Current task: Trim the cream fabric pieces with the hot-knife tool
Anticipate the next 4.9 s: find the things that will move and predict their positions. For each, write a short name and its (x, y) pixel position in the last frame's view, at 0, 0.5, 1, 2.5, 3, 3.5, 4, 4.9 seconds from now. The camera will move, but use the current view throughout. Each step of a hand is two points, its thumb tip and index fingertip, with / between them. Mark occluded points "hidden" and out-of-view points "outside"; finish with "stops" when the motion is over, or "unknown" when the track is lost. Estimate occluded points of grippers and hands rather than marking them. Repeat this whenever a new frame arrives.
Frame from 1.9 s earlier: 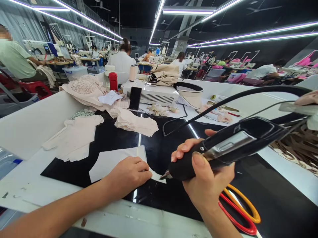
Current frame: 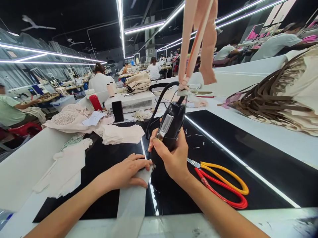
black hot-knife tool: (168, 130) (160, 130) (149, 134) (159, 135) (155, 141) (158, 133) (162, 135) (178, 145)
cream fabric piece: (133, 198) (129, 199) (129, 203) (129, 204) (128, 206) (126, 209) (130, 182) (131, 187)
left hand: (147, 189)/(149, 175) (143, 189)/(147, 171) (143, 189)/(145, 177) (140, 192)/(144, 178) (139, 192)/(147, 173) (130, 184)/(133, 185) (128, 168)/(137, 170) (134, 168)/(138, 171)
right hand: (151, 137)/(159, 130) (143, 139)/(152, 133) (133, 144)/(142, 138) (140, 145)/(147, 140) (135, 151)/(143, 144) (133, 144)/(150, 133) (139, 147)/(149, 138) (157, 155)/(162, 136)

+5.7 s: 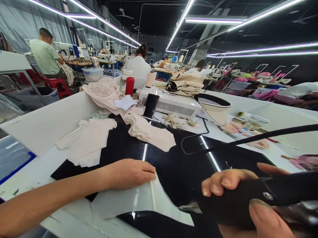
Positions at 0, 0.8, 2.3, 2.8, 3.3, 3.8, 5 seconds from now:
black hot-knife tool: (271, 205) (220, 145) (212, 148) (215, 148) (213, 148) (220, 156) (314, 218)
left hand: (148, 178)/(152, 182) (147, 178)/(155, 182) (145, 177)/(152, 179) (146, 177)/(152, 178) (146, 177)/(152, 178) (143, 175)/(151, 180) (151, 193)/(154, 196)
right hand: (244, 187)/(251, 162) (190, 142)/(201, 138) (180, 144)/(195, 138) (182, 144)/(198, 141) (183, 144)/(195, 142) (186, 150)/(205, 141) (241, 199)/(256, 179)

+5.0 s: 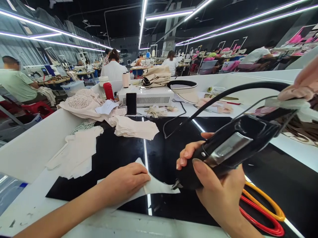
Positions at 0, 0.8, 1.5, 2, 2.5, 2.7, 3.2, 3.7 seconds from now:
black hot-knife tool: (229, 149) (192, 134) (234, 146) (242, 153) (221, 145) (213, 144) (202, 141) (190, 138)
cream fabric piece: (142, 186) (143, 185) (138, 181) (131, 178) stops
left hand: (146, 181)/(150, 183) (148, 182)/(151, 183) (151, 182)/(153, 185) (149, 189)/(157, 193) (147, 189)/(156, 194) stops
right hand: (191, 154)/(201, 137) (159, 137)/(170, 126) (188, 150)/(204, 135) (194, 158)/(207, 139) (180, 149)/(193, 133) (174, 148)/(187, 134) (165, 145)/(179, 132) (157, 142)/(172, 138)

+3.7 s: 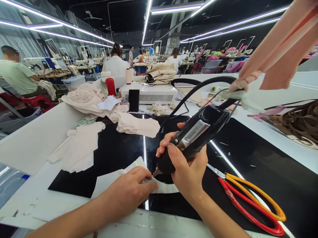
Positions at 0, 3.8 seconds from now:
black hot-knife tool: (193, 138) (222, 123)
cream fabric piece: (130, 175) (139, 126)
left hand: (147, 186)/(156, 188) (123, 112)/(121, 112)
right hand: (162, 140)/(176, 136) (150, 118)/(151, 114)

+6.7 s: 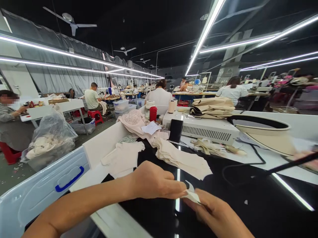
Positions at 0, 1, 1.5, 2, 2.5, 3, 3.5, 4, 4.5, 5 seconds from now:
cream fabric piece: (191, 194) (167, 205) (166, 202) (165, 204) (165, 203) stops
left hand: (186, 196)/(174, 196) outside/(190, 231) outside outside outside outside outside outside stops

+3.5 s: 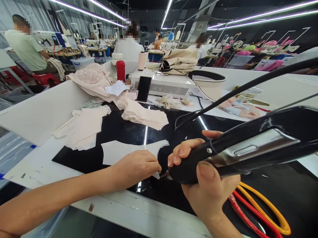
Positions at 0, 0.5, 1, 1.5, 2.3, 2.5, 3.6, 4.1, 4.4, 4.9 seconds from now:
black hot-knife tool: (248, 145) (249, 149) (253, 149) (259, 148) (249, 144) (248, 144) (246, 144) (240, 143) (256, 136) (245, 130)
cream fabric piece: (130, 151) (130, 150) (131, 151) (131, 151) (131, 151) (131, 151) (131, 150) (131, 151) (130, 152) (130, 157)
left hand: (155, 169)/(158, 173) (153, 173)/(157, 177) (153, 173)/(156, 178) (154, 173)/(157, 178) (154, 174)/(155, 179) (153, 175)/(155, 179) (153, 175)/(155, 179) (154, 177)/(156, 178) (151, 183)/(155, 183) (147, 190)/(151, 186)
right hand: (197, 155)/(204, 136) (198, 155)/(205, 135) (198, 153)/(205, 133) (205, 151)/(210, 132) (198, 152)/(206, 132) (195, 153)/(204, 134) (194, 149)/(203, 132) (194, 149)/(201, 133) (209, 143)/(217, 127) (209, 136)/(222, 127)

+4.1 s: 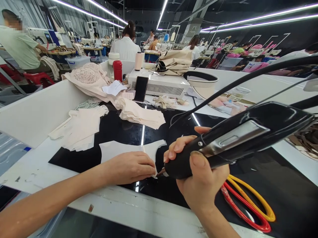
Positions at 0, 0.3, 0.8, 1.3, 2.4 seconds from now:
black hot-knife tool: (233, 140) (252, 133) (256, 127) (241, 122) (214, 122)
cream fabric piece: (129, 150) (129, 152) (128, 157) (134, 170) (129, 173)
left hand: (153, 175)/(154, 176) (150, 181)/(153, 181) (146, 188)/(150, 184) (155, 176)/(156, 179) (161, 153)/(159, 164)
right hand: (191, 146)/(198, 131) (205, 140)/(212, 125) (205, 133)/(216, 125) (203, 125)/(213, 123) (185, 128)/(196, 127)

